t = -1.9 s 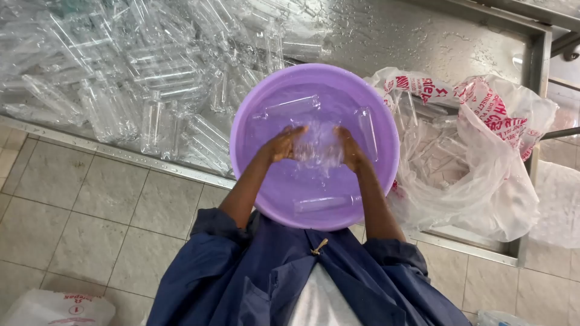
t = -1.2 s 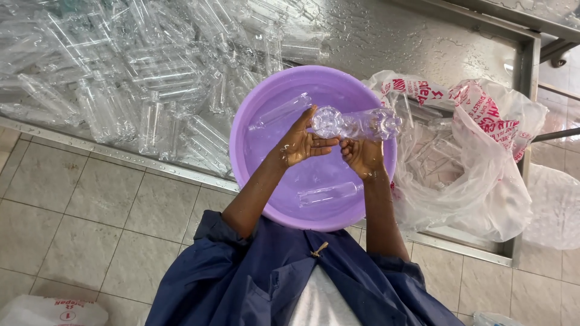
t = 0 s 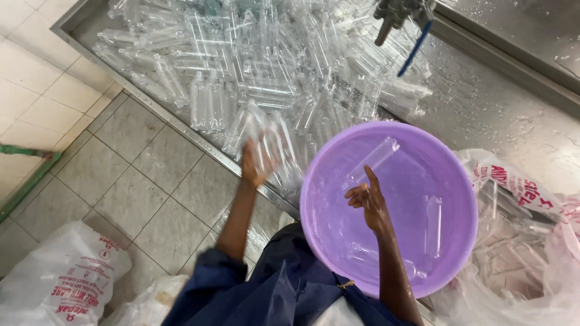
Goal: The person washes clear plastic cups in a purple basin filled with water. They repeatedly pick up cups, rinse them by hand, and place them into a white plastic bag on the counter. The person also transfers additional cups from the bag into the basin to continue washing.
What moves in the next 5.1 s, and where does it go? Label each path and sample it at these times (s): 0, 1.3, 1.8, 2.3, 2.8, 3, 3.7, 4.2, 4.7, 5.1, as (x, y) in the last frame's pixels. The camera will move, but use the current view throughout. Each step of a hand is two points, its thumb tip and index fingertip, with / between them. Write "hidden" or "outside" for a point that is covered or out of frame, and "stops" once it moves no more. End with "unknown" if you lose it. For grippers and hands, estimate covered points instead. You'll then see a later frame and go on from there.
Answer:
clear plastic bottle: (373, 161) (373, 161) (383, 172) (378, 176) (358, 162) (353, 168) (443, 180) (423, 172) (384, 177) (420, 188)
clear plastic bottle: (433, 226) (414, 220) (398, 204) (392, 198) (396, 199) (390, 204) (449, 194) (433, 187) (408, 192) (445, 207)
left hand: (248, 135)/(266, 126) (358, 184)/(373, 189) (385, 168)/(374, 159) (386, 174)/(369, 169) (367, 164)/(344, 156) (365, 165)/(346, 160) (426, 189)/(425, 158) (405, 192)/(400, 164) (389, 184)/(377, 159) (420, 159)/(418, 173)
right hand: (364, 186)/(368, 167) (438, 206)/(422, 201) (409, 221)/(419, 193) (376, 216)/(383, 193) (378, 210)/(391, 191) (379, 211)/(392, 194) (430, 193)/(464, 189) (410, 200)/(441, 188) (393, 193)/(421, 183) (451, 189)/(428, 185)

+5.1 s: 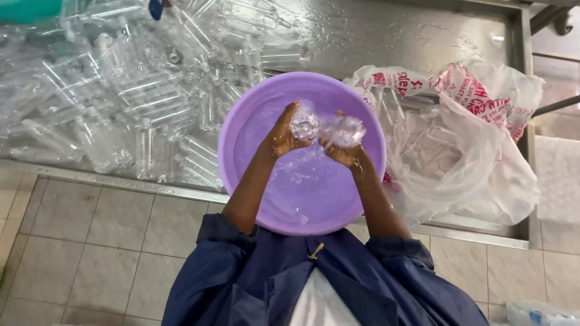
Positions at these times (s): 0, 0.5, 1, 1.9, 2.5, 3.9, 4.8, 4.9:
clear plastic bottle: (304, 126) (304, 124) (301, 127) (164, 137) hidden hidden hidden hidden
clear plastic bottle: (343, 131) (341, 128) (342, 127) (184, 131) hidden hidden hidden hidden
clear plastic bottle: (285, 206) (285, 206) (285, 206) (285, 206) (285, 206) (298, 149) (313, 142) (302, 148)
left hand: (293, 101)/(307, 114) (289, 107)/(308, 121) (282, 108)/(302, 121) (147, 129)/(167, 116) outside/(142, 4) (304, 150)/(294, 143) (279, 173)/(272, 154) (286, 180)/(271, 151)
right hand: (339, 114)/(322, 120) (330, 132)/(320, 133) (331, 132)/(321, 136) (252, 134)/(251, 129) (325, 160)/(324, 159) (297, 147)/(304, 138) (324, 137)/(323, 129) (316, 136)/(311, 133)

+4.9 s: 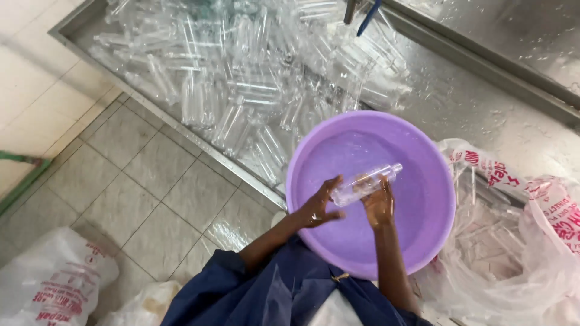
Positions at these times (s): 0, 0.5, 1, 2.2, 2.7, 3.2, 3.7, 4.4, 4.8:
white plastic bag with red print: (507, 231) (507, 231) (507, 231) (487, 213) (523, 259) (502, 256) (495, 246) (514, 250) (514, 250)
left hand: (343, 207)/(340, 174) (371, 185)/(376, 147) (255, 35)/(256, 29) (439, 303)/(445, 302) (461, 319)/(460, 319) (454, 220)/(462, 196) (469, 236)/(444, 201) (487, 255)/(457, 227) (508, 256)/(487, 222)
right hand: (384, 180)/(379, 175) (383, 198)/(358, 189) (400, 236)/(381, 223) (558, 319)/(556, 300) outside (517, 238)/(555, 238) (495, 233)/(505, 225) (495, 247)/(513, 230) (516, 238)/(512, 230)

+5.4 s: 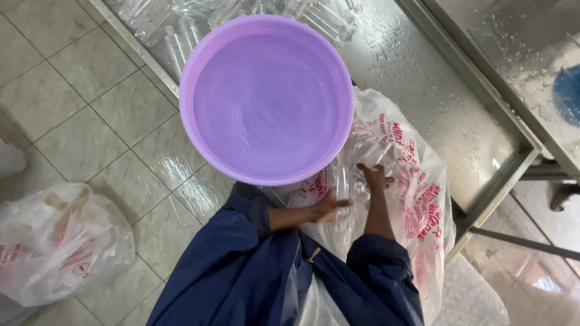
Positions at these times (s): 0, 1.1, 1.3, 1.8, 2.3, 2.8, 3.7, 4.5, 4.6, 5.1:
white plastic bag with red print: (385, 195) (384, 192) (375, 192) (371, 200) (371, 193) (388, 181) (402, 184) stops
bunch of clear plastic bottles: (349, 181) (273, 88) (273, 88) (273, 88) (273, 88) (273, 88) (273, 88) (273, 88) (273, 88) hidden
bunch of clear plastic bottles: hidden hidden hidden hidden hidden hidden (386, 143) (349, 112) (312, 103) (288, 96)
left hand: (357, 198)/(338, 184) (342, 153)/(341, 138) (362, 183)/(365, 176) (391, 145)/(390, 140) (373, 156)/(368, 149) (385, 132)/(358, 125) (417, 110)/(384, 98) (374, 81)/(331, 61) (326, 59)/(298, 57) (358, 162)/(358, 156)
right hand: (353, 163)/(373, 166) (372, 176)/(375, 171) (384, 194)/(392, 194) (399, 179)/(416, 182) (413, 163)/(409, 172) (407, 139)/(406, 149) (422, 138)/(414, 138) (409, 123)/(380, 116) (369, 110)/(353, 108) (364, 177)/(368, 170)

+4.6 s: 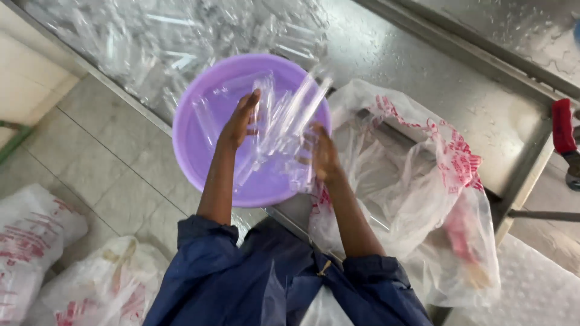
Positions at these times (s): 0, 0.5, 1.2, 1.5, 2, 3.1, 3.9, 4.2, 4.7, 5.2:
white plastic bag with red print: (408, 190) (408, 190) (388, 194) (390, 194) (397, 203) (383, 194) stops
bunch of clear plastic bottles: (281, 125) (256, 124) (256, 124) (256, 124) (256, 124) (256, 124) (256, 124) (256, 124) hidden hidden
clear plastic bottle: hidden hidden hidden (371, 229) (399, 209) (239, 143) (222, 125) (226, 128) (236, 138) (241, 151)
left hand: (258, 88)/(248, 89) (319, 174)/(325, 166) (359, 246)/(356, 245) (388, 242)/(361, 226) (394, 226)/(399, 189) (231, 123)/(234, 125) (221, 141)/(229, 99) (217, 127)/(225, 97) (252, 124)/(243, 109) (261, 137)/(255, 116)
right hand: (324, 120)/(312, 122) (352, 184)/(355, 177) (372, 247)/(399, 239) (397, 244)/(410, 260) (398, 256)/(413, 246) (236, 150)/(237, 136) (212, 154)/(243, 136) (209, 162)/(244, 133) (246, 142)/(266, 127) (259, 128)/(277, 133)

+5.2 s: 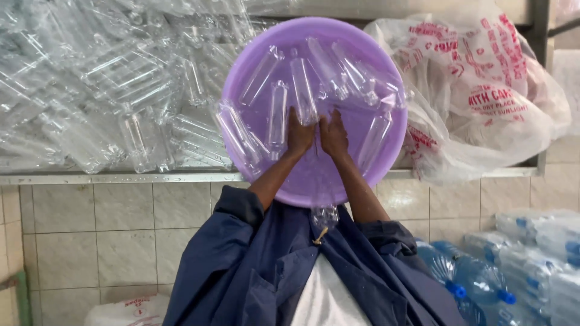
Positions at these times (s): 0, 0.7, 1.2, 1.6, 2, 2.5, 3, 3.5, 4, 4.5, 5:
clear plastic bottle: (306, 149) (302, 143) (312, 125) (319, 122) (319, 127) (313, 101) (328, 142) (331, 129) hidden hidden hidden
clear plastic bottle: (331, 145) (325, 137) (340, 111) (347, 110) (350, 120) (351, 86) (378, 113) (381, 111) (244, 84) hidden hidden
clear plastic bottle: hidden hidden hidden (245, 153) (245, 153) (245, 153) (245, 153) (245, 153) (245, 153) (238, 136) (293, 139)
clear plastic bottle: hidden hidden hidden (339, 186) (339, 186) (339, 186) (339, 186) (339, 186) (339, 186) (335, 177) (360, 143)
left hand: (318, 123)/(291, 107) (317, 124)/(292, 118) (332, 116)/(311, 112) (335, 131)/(305, 109) (336, 135)/(305, 100) (332, 117)/(303, 82) (309, 112)/(335, 115) (307, 113)/(335, 116) (149, 104)/(134, 111) (242, 155)/(256, 142) (283, 159)/(276, 122)
right hand: (319, 117)/(332, 108) (317, 128)/(327, 120) (330, 121)/(349, 109) (331, 125)/(356, 97) (342, 125)/(368, 86) (374, 111)/(406, 78) (375, 84)/(352, 110) (377, 102)/(359, 111) (256, 52)/(264, 55) (339, 172)/(334, 148) (362, 166)/(372, 130)

